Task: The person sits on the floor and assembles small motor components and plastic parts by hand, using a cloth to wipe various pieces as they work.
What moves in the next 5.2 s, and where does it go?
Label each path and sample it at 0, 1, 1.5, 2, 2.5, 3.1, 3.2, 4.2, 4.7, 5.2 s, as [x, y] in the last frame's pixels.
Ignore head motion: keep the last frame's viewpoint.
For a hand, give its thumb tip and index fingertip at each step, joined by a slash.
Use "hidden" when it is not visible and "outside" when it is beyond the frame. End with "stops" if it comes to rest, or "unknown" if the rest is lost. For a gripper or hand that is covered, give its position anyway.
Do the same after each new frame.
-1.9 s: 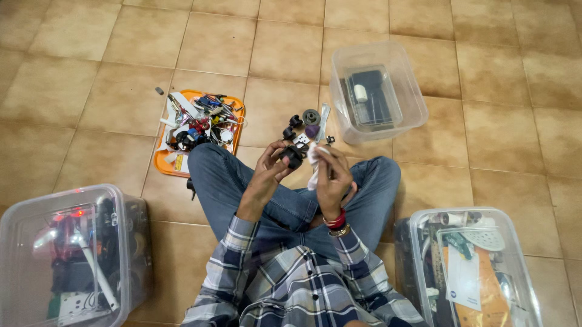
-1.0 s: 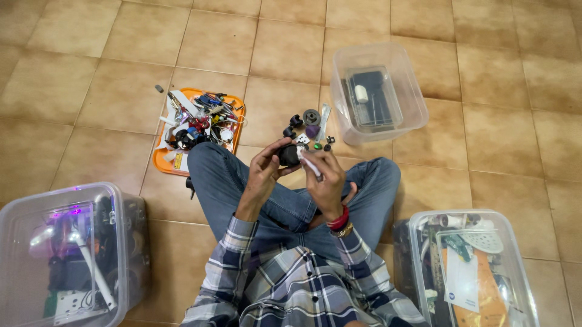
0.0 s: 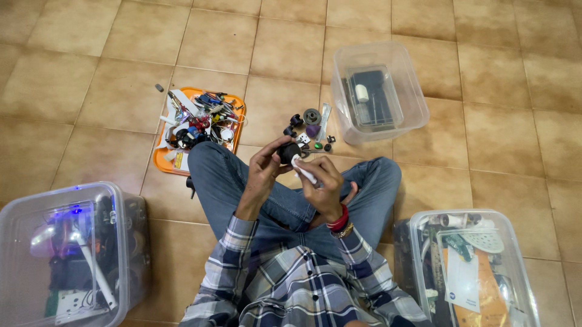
white wiping cloth: [303, 168] [305, 163] [318, 153] [305, 152] [303, 158] [309, 159] [308, 160] [307, 161] [305, 161] [303, 167]
round black motor part: [288, 153] [290, 152] [300, 152] [291, 150] [288, 145] [272, 132] stops
small white cylinder: hidden hidden hidden hidden hidden hidden hidden [172, 124] [172, 124] [159, 117]
left hand: [277, 153]/[287, 139] [282, 152]/[291, 137] [300, 163]/[298, 139] [290, 151]/[293, 143] [286, 146]/[289, 139] [280, 133]/[268, 128] [280, 133]/[268, 127] [159, 120]/[161, 113] [161, 119]/[166, 112] [167, 115]/[165, 107]
right hand: [298, 170]/[298, 160] [299, 161]/[301, 151] [313, 150]/[314, 142] [307, 156]/[306, 145] [304, 159]/[301, 149] [308, 157]/[309, 154] [307, 157]/[308, 154] [311, 153]/[306, 155] [307, 150]/[302, 154] [306, 157]/[301, 160]

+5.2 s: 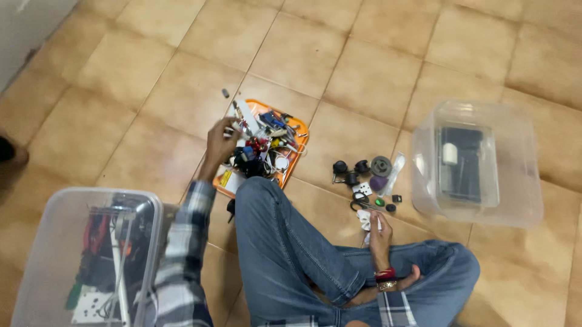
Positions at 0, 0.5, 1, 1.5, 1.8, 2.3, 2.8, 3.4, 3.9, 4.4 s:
white wiping cloth: [366, 223] [351, 223] [363, 257] [372, 228] [379, 227] [374, 220] [376, 223] [381, 224] [383, 221] [384, 231]
small white cylinder: [231, 133] [337, 213] [366, 251] [350, 192] [349, 196] [353, 205] [353, 205] [353, 205] hidden hidden
red fidget spinner: [257, 144] [257, 144] [257, 144] [257, 144] [257, 144] [257, 144] [268, 140] [275, 144] [370, 212] [379, 228]
left hand: [239, 131]/[239, 122] [339, 215]/[342, 206] [353, 244]/[372, 243] [345, 193]/[348, 184] [346, 195]/[345, 191] [331, 157]/[331, 151] [268, 145]/[264, 133] [283, 145]/[281, 140] [364, 214]/[367, 204] [371, 224]/[375, 216]
right hand: [374, 214]/[366, 212] [356, 230]/[357, 213] [365, 239]/[354, 245] [379, 220]/[368, 217] [386, 220]/[382, 211] [374, 220]/[380, 209] [376, 220]/[378, 212] [380, 222]/[383, 213] [381, 227]/[388, 224] [378, 233]/[387, 226]

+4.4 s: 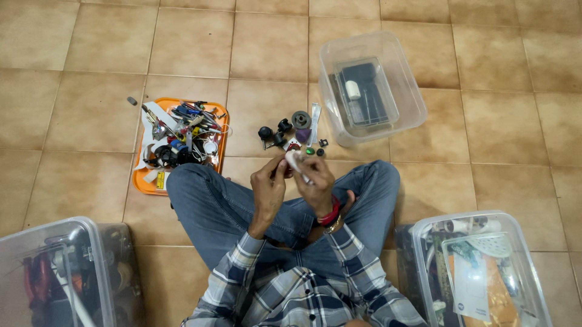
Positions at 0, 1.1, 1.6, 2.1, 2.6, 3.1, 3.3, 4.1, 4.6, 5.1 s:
white wiping cloth: [296, 163] [310, 170] [313, 169] [312, 170] [312, 166] [309, 167] [314, 164] [314, 165] [311, 160] [308, 156]
red fidget spinner: [290, 161] [293, 159] [296, 158] [293, 160] [304, 155] [302, 154] [306, 156] [304, 151] [299, 153] [297, 155]
left hand: [283, 161]/[286, 154] [281, 158]/[286, 152] [284, 157]/[288, 150] [282, 158]/[285, 152] [297, 161]/[293, 144] [290, 157]/[290, 150] [295, 161]/[293, 154] [294, 157]/[293, 149] [293, 155]/[290, 146] [289, 156]/[288, 150]
right hand: [294, 167]/[296, 157] [306, 172]/[308, 165] [304, 165]/[306, 156] [308, 169]/[309, 163] [314, 160]/[314, 151] [307, 160]/[311, 153] [311, 158]/[314, 148] [310, 157]/[311, 150] [308, 157]/[312, 146] [301, 158]/[297, 145]

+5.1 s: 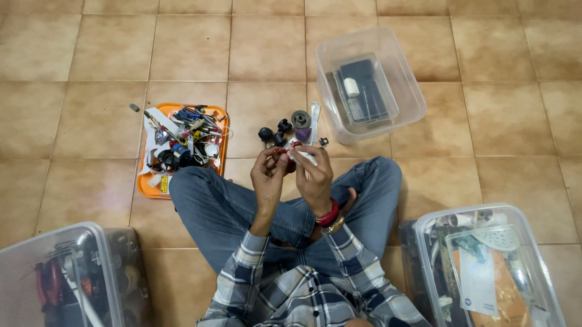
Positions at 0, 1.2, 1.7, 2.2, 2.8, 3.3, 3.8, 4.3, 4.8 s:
white wiping cloth: [302, 155] [297, 172] [300, 168] [310, 164] [327, 150] [328, 146] [319, 152] [345, 136] [333, 144]
red fidget spinner: [289, 154] [287, 155] [283, 153] [292, 158] [310, 144] [310, 142] [302, 149] [325, 126] [310, 137]
left hand: [283, 156]/[283, 151] [278, 154]/[285, 147] [270, 152]/[278, 147] [283, 148]/[288, 140] [283, 161]/[289, 156] [288, 142]/[285, 126] [286, 139]/[289, 131] [298, 162]/[296, 148] [297, 135]/[295, 120]
right hand: [295, 157]/[290, 145] [288, 170]/[288, 165] [291, 164]/[297, 158] [291, 161]/[290, 155] [310, 145]/[314, 136] [308, 142]/[306, 137] [296, 152]/[296, 146] [324, 126]/[326, 125] [313, 137]/[312, 135]

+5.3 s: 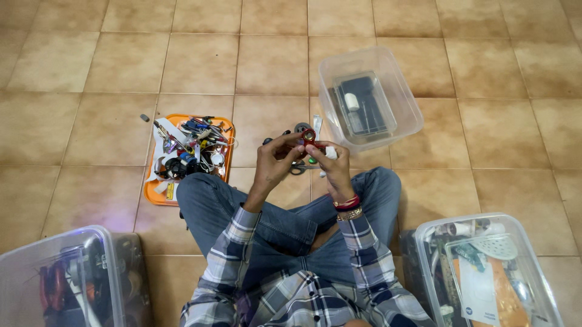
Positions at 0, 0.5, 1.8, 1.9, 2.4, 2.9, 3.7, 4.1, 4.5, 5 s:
white wiping cloth: [330, 153] [347, 139] [311, 160] [308, 162] [326, 153] [318, 169] [308, 167] stops
red fidget spinner: [308, 144] [327, 129] [297, 153] [296, 152] [291, 142] [296, 178] stops
left hand: [301, 148]/[301, 132] [318, 209]/[319, 206] [291, 154]/[290, 148] [290, 152]/[289, 146] [291, 145]/[287, 134] [299, 175]/[301, 171] [213, 137]/[215, 134] [208, 140]/[209, 140] [204, 141]/[205, 138] [214, 151]/[214, 154]
right hand: [310, 148]/[310, 144] [328, 131]/[330, 129] [307, 153]/[304, 148] [297, 160]/[301, 153] [313, 143]/[315, 152] [327, 162]/[320, 164] [309, 167]/[309, 169] stops

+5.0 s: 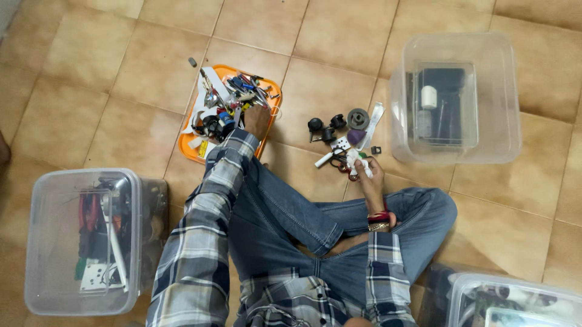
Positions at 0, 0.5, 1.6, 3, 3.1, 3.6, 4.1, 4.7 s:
white wiping cloth: [358, 163] [358, 164] [358, 167] [358, 170] [359, 170] [362, 162] [350, 155] [350, 158]
round white plastic cap: hidden hidden [237, 110] [217, 103] [211, 95] [262, 115] [331, 148] [335, 148]
left hand: [264, 113]/[264, 115] [259, 125]/[259, 121] [241, 114]/[239, 103] [219, 103]/[223, 91] [211, 96]/[214, 84] [273, 119]/[265, 105] [325, 156]/[330, 138] [329, 157]/[332, 135]
right hand: [356, 161]/[357, 162] [357, 163]/[358, 161] [356, 163]/[356, 163] [358, 166]/[356, 166] [358, 166]/[357, 166] [361, 160]/[359, 157] [337, 152]/[343, 140] [343, 150]/[346, 143]

